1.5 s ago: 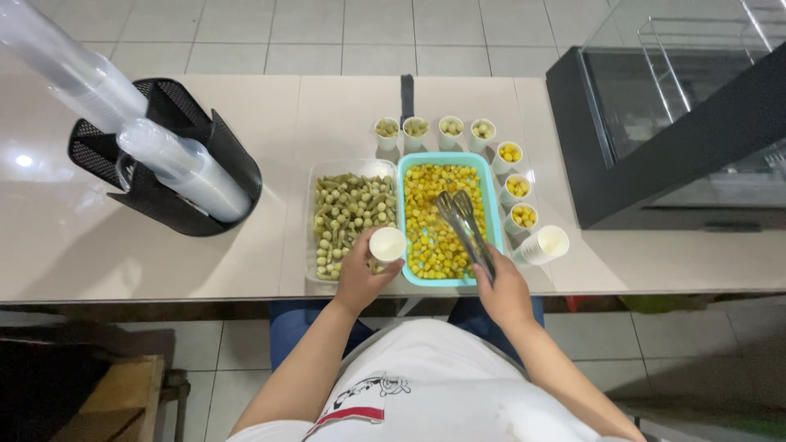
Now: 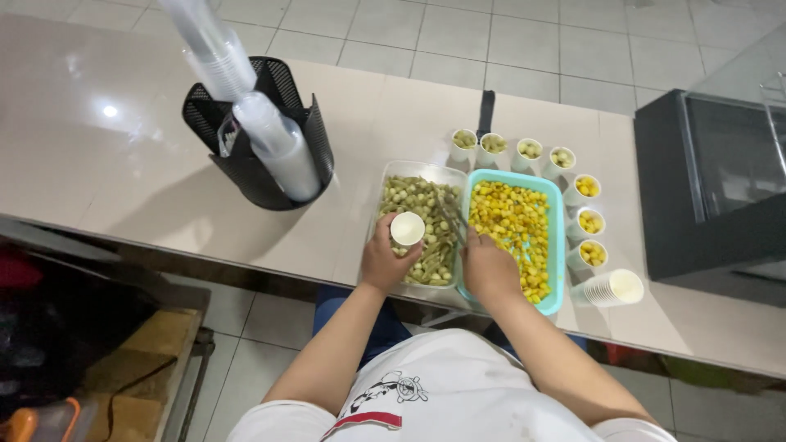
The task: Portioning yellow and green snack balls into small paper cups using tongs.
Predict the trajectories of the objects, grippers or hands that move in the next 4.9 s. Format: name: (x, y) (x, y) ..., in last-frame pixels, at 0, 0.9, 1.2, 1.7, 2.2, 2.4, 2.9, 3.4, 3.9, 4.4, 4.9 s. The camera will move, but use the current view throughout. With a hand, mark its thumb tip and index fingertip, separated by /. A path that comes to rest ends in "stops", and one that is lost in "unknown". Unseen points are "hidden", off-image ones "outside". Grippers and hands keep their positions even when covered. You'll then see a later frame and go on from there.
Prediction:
metal tongs: (454, 219) (438, 226) (437, 255) (441, 243) (429, 266) (428, 262) (455, 236) (433, 280) (433, 259) (466, 235) (438, 268)
right hand: (464, 251)/(473, 229) (462, 257)/(454, 239) (459, 279)/(450, 263) (461, 268)/(458, 250) (448, 283)/(427, 265) (444, 281)/(433, 264) (474, 264)/(471, 246) (463, 297)/(445, 284) (454, 277)/(444, 265) (484, 263)/(482, 243) (459, 292)/(442, 273)

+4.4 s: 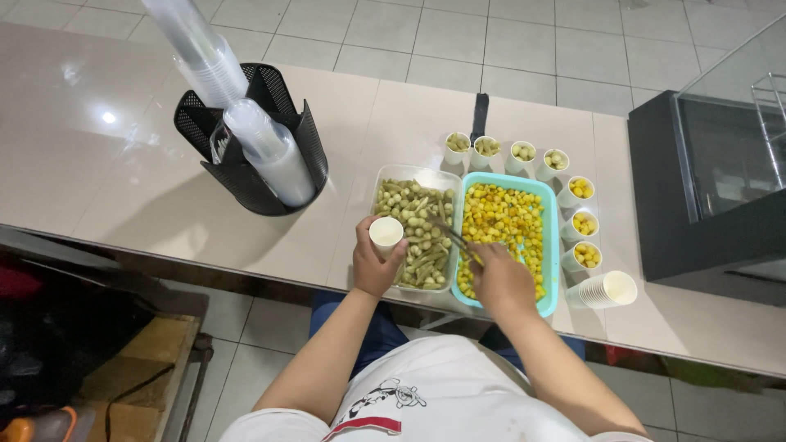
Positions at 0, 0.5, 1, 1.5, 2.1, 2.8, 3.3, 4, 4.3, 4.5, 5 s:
metal tongs: (456, 239) (428, 273) (424, 248) (455, 219) (424, 235) (440, 251) (429, 247) (447, 234) (445, 240) (439, 244) (459, 230)
left hand: (405, 242)/(378, 218) (404, 242)/(378, 217) (404, 244)/(378, 218) (405, 245)/(379, 219) (408, 246)/(385, 222) (399, 239)/(372, 216) (402, 238)/(375, 215) (407, 241)/(380, 218) (410, 242)/(386, 217) (413, 243)/(386, 216) (417, 252)/(398, 224)
right hand: (474, 267)/(472, 247) (449, 296)/(432, 278) (448, 275)/(438, 256) (472, 252)/(469, 231) (454, 272)/(443, 246) (460, 276)/(466, 255) (446, 274)/(448, 254) (466, 264)/(467, 247) (470, 275)/(472, 250) (463, 279)/(468, 253) (477, 266)/(486, 243)

